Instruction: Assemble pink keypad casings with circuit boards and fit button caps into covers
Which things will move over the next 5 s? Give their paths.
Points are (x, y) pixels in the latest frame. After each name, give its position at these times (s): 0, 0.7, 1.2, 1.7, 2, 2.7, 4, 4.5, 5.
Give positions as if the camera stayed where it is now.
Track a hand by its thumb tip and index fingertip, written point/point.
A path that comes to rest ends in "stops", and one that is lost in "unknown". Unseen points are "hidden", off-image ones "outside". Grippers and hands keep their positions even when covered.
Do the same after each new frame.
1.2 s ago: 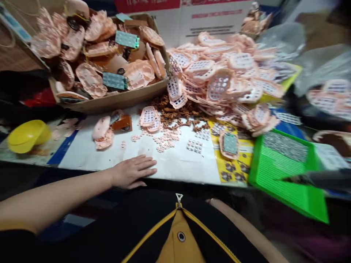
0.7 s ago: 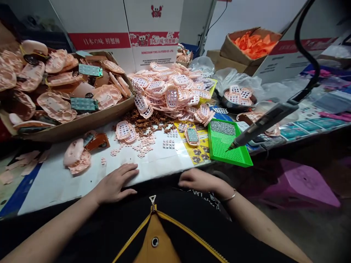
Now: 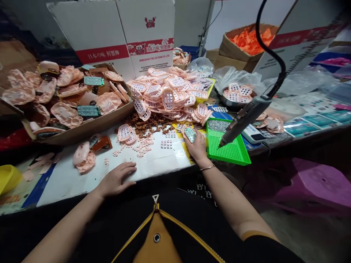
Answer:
pink casing with green circuit board: (189, 134) (161, 147) (152, 150) (159, 149) (162, 146) (135, 141) (139, 140) (142, 141) (144, 146)
left hand: (133, 182)/(136, 170) (166, 150)/(167, 142) (155, 155)/(160, 147) (163, 145)/(165, 146) (166, 144)/(168, 144) (129, 135)/(140, 133) (129, 130)/(147, 133) (131, 131)/(149, 133) (137, 136)/(151, 139)
right hand: (186, 137)/(194, 130) (168, 159)/(173, 142) (164, 143)/(164, 140) (164, 140)/(165, 142) (170, 143)/(171, 140) (170, 147)/(170, 144) (157, 134)/(160, 134) (155, 133)/(155, 133) (158, 131)/(159, 133)

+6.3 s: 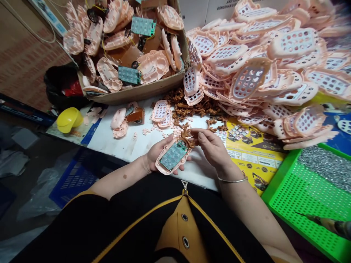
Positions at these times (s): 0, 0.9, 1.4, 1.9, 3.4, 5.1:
pink casing with green circuit board: (172, 156) (169, 160) (168, 161) (169, 161) (142, 141) (146, 135)
brown plastic antler piece: (187, 136) (184, 139) (179, 147) (178, 142) (144, 127) (148, 125)
left hand: (173, 137)/(191, 151) (169, 141)/(186, 153) (169, 140)/(181, 156) (171, 142)/(184, 157) (141, 127)/(144, 131) (205, 151)/(209, 137)
right hand: (196, 136)/(189, 134) (183, 145)/(184, 143) (179, 149)/(180, 148) (181, 144)/(183, 142) (202, 151)/(204, 151) (214, 126)/(214, 121)

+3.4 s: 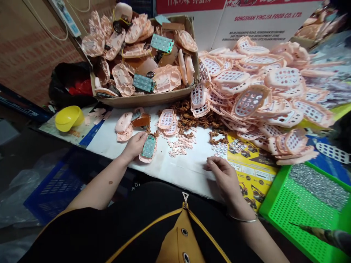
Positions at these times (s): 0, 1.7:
pink casing with green circuit board: (148, 147) (152, 141)
left hand: (150, 132)/(150, 136) (209, 162)/(213, 148)
right hand: (209, 161)/(209, 161) (217, 138)/(217, 134)

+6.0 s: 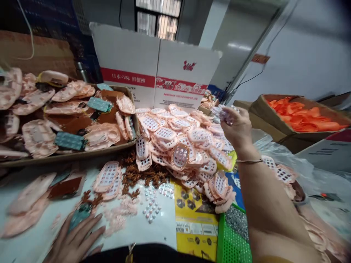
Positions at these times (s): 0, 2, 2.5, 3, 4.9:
first bunch of white button cap sheets: (224, 114) (140, 189) stops
second bunch of white button cap sheets: hidden hidden (245, 128) (175, 184) (162, 197)
right hand: (224, 119)/(224, 109) (215, 133)/(215, 133) (236, 128)/(245, 125) (174, 190)/(164, 178) unknown

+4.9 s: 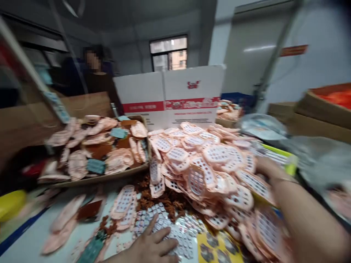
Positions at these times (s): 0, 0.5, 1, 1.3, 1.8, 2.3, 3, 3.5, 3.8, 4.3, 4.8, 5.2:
third bunch of white button cap sheets: hidden hidden (291, 133) (237, 148) (165, 234) (173, 258) (170, 254) (152, 239) stops
pink keypad cover with holes: (196, 181) (196, 181) (196, 181) (196, 181) (196, 181) (196, 181) (196, 181) (196, 181) (196, 179) (197, 200) (184, 251) outside
left hand: outside/(176, 258) (169, 254)/(174, 246) outside/(174, 256) outside/(167, 260) outside (174, 201)/(177, 199) (161, 189)/(161, 191) (136, 192)/(138, 193) (143, 238)/(148, 216) outside outside outside/(167, 257)

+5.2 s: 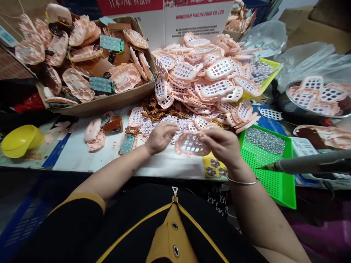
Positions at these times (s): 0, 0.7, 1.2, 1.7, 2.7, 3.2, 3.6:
pink keypad cover with holes: (193, 144) (163, 145) (167, 150) (169, 152) (154, 147) (167, 153) (157, 153)
single white button cap sheet: hidden hidden (181, 135) (175, 142) hidden hidden (180, 137)
left hand: (176, 134)/(182, 132) (154, 132)/(174, 141) (157, 136)/(169, 132) (172, 168)/(172, 139) (142, 138)/(156, 133) (155, 144)/(169, 140) (147, 148)/(162, 140)
right hand: (198, 136)/(196, 137) (192, 141)/(188, 139) (186, 135)/(186, 138) (177, 139)/(176, 142) (205, 155)/(201, 151) (188, 160)/(187, 155) (184, 145)/(183, 143)

